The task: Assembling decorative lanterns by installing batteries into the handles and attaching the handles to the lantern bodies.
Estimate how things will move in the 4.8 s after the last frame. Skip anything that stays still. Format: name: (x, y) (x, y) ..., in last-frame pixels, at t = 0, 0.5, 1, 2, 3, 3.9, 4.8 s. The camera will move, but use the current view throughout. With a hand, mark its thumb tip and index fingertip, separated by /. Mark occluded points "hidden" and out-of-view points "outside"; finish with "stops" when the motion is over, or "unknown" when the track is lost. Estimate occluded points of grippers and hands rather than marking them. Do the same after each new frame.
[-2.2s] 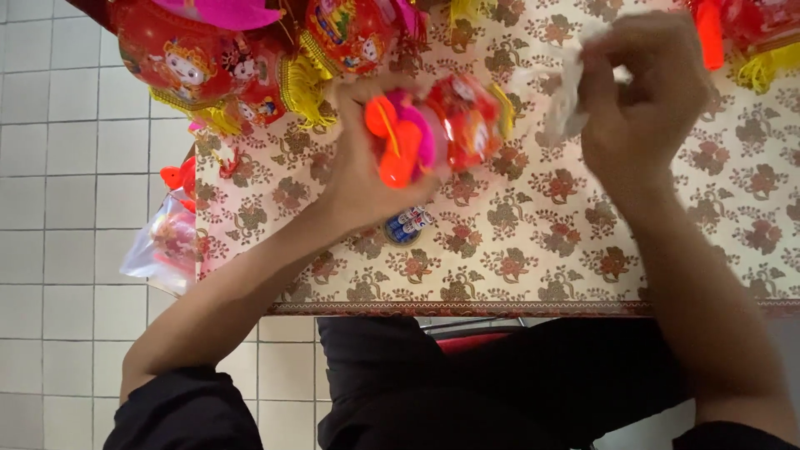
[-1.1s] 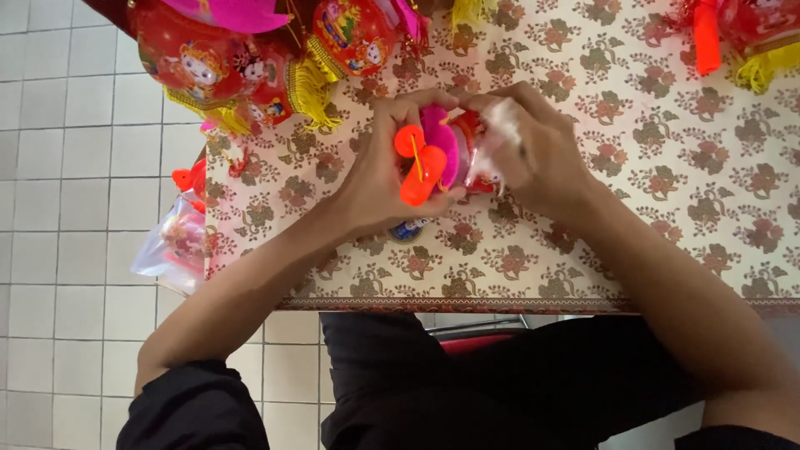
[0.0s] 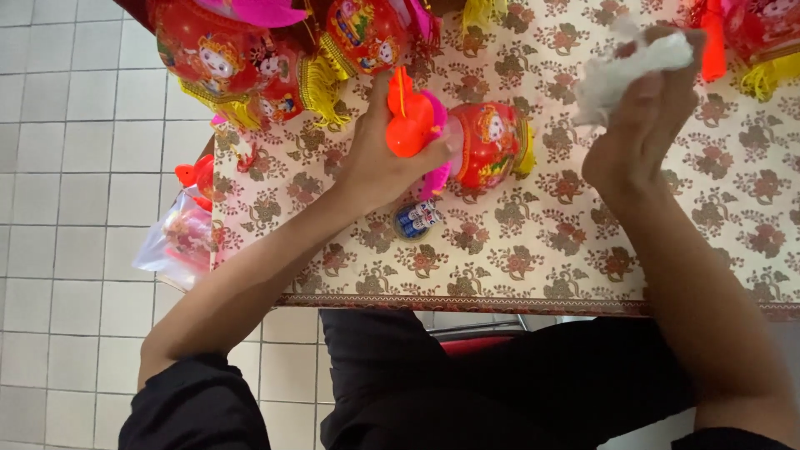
red lantern with pink roof and yellow tassel: (481, 145) (486, 132) (475, 107) (475, 107) (458, 145) (463, 148) (476, 79)
crumpled white tissue: (621, 75) (544, 102) (522, 115) (525, 173) (487, 140) (491, 109) (497, 127)
left hand: (452, 145)/(421, 94) (454, 140)/(430, 102) (443, 128)/(428, 112) (399, 89)/(443, 112) (451, 196)/(455, 173) (452, 181)/(467, 157) (455, 132)/(410, 92)
right hand: (642, 71)/(622, 54) (539, 112)/(547, 48) (502, 129)/(550, 27) (497, 117)/(477, 105) (489, 152)/(480, 104) (498, 136)/(472, 87) (485, 129)/(486, 128)

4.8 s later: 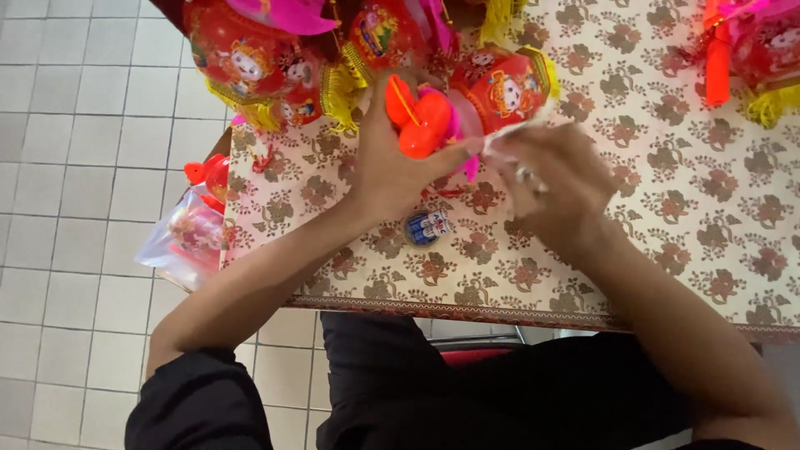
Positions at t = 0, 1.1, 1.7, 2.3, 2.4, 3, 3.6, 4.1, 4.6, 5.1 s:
red lantern with pink roof and yellow tassel: (498, 93) (516, 149) (582, 86) (585, 76) (585, 77) (522, 73) outside (558, 6) outside outside
crumpled white tissue: (515, 140) hidden (564, 174) stops
left hand: (473, 142)/(432, 103) (477, 181)/(451, 93) (401, 85)/(404, 36) (405, 87)/(399, 29) (405, 87)/(398, 29) (424, 62)/(401, 30) (528, 19)/outside (507, 38)/outside (509, 82)/(505, 97) (399, 114)/(395, 111)
right hand: (502, 141)/(504, 141) (528, 168)/(515, 97) (603, 94)/(654, 48) (606, 77)/(633, 39) (603, 78)/(631, 38) (519, 91)/(581, 27) outside (539, 15)/outside (518, 59)/(523, 57) (403, 104)/(399, 49)

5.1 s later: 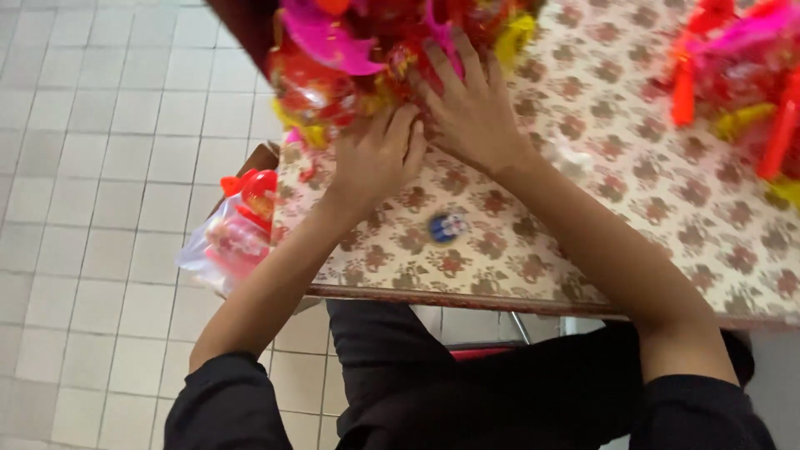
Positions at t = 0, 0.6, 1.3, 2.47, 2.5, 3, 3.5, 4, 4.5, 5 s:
red lantern with pink roof and yellow tassel: (419, 63) (493, 52) (605, 33) (591, 49) stops
orange tube handle: hidden hidden (439, 128) (467, 165) (466, 165) (466, 177) (473, 181) (468, 169) (474, 173) (475, 173)
small orange handle cap: hidden hidden hidden (491, 157) (490, 156) (493, 169) (498, 172) (515, 161) stops
left hand: (417, 119)/(413, 118) (443, 150)/(433, 148) (453, 133)/(453, 106) (479, 175)/(479, 147) (477, 175)/(477, 147) (468, 190)/(476, 169) (474, 185)/(482, 168) (478, 178)/(482, 158) (476, 173)/(477, 164) (480, 184)/(477, 168)
right hand: (417, 115)/(415, 68) (502, 76)/(532, 26) (660, 42)/(617, 41) (654, 48)/(653, 40) (656, 49)/(658, 39) (480, 178)/(487, 159) (491, 190)/(493, 167) (499, 182)/(511, 164) (500, 171)/(503, 155) (498, 171)/(505, 158)

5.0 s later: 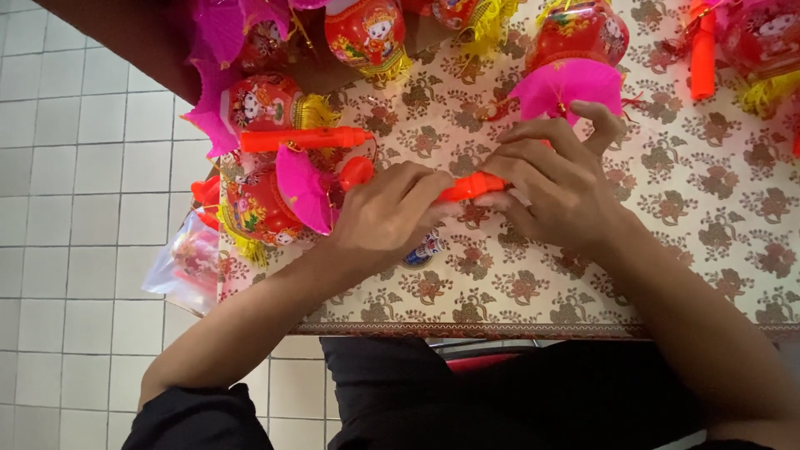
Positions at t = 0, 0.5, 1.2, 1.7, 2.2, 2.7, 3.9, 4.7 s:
orange tube handle: (448, 193) (444, 188) (446, 190) (447, 189) (445, 187) (420, 157) (428, 167) (435, 177)
small orange handle cap: (491, 183) (491, 182) (491, 185) (493, 186) (496, 177) (483, 164) stops
blue and white batteries: (424, 249) (424, 249) (424, 249) (424, 249) (424, 249) (424, 249) (431, 241) (476, 184)
left hand: (453, 208)/(450, 187) (454, 193)/(451, 167) (460, 205)/(454, 170) (454, 198)/(452, 175) (450, 200)/(452, 170) (417, 173)/(425, 146) (428, 180)/(431, 152) (446, 186)/(455, 158)
right hand: (475, 190)/(484, 170) (475, 187)/(486, 171) (479, 197)/(485, 172) (475, 196)/(487, 174) (480, 176)/(490, 165) (475, 173)/(478, 148) (444, 245)/(431, 230) (498, 189)/(508, 188)

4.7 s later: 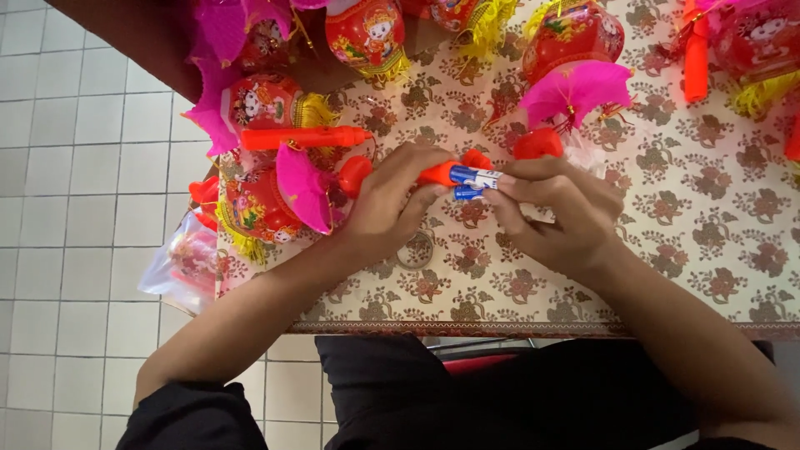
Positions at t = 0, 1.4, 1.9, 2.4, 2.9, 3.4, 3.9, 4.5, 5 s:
orange tube handle: (434, 175) (439, 179) (446, 182) (449, 186) (425, 215) (441, 207) (432, 233) (448, 200) (460, 195)
small orange handle cap: (476, 159) (476, 159) (476, 166) (469, 182) (458, 189) (478, 197) (466, 211) (485, 192) (501, 189)
blue and white batteries: (474, 183) (453, 174) (462, 178) hidden hidden hidden hidden hidden hidden
left hand: (444, 184)/(454, 157) (440, 186)/(460, 160) (447, 189)/(463, 156) (442, 186)/(461, 176) (446, 189)/(463, 208) (460, 216)/(469, 207) (450, 202)/(478, 222) (458, 210)/(470, 188) (455, 211)/(462, 169)
right hand: (496, 187)/(506, 186) (525, 125)/(519, 142) (484, 167)/(480, 157) (476, 181)/(469, 181) (471, 198)/(462, 203) (474, 200)/(465, 194) (483, 206)/(461, 212) (475, 200)/(466, 186) (484, 191)/(480, 177)

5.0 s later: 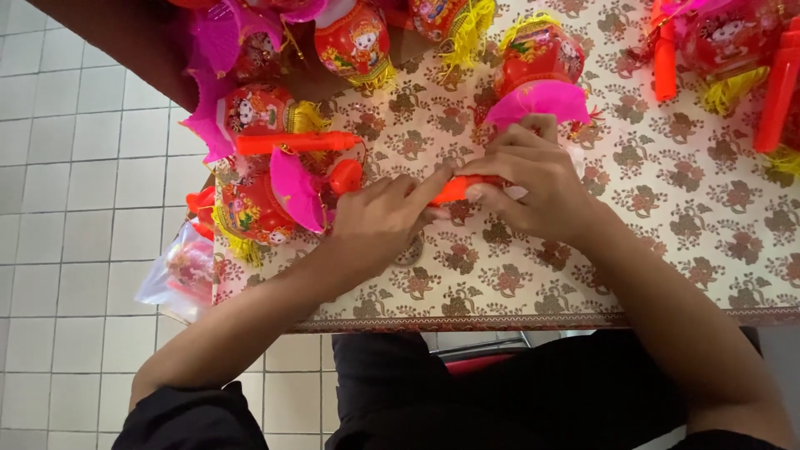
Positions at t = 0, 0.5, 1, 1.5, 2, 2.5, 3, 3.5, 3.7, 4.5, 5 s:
orange tube handle: (445, 193) (447, 185) (436, 189) (431, 197) (427, 189) (424, 187) (429, 190) (431, 195) (426, 191) (427, 191) (434, 191)
left hand: (441, 208)/(446, 168) (430, 198)/(438, 160) (439, 207)/(433, 177) (442, 209)/(438, 177) (439, 204)/(435, 176) (433, 196)/(427, 172) (438, 199)/(437, 176) (439, 195)/(444, 180) (442, 200)/(437, 178) (439, 204)/(433, 170) (439, 202)/(439, 174)

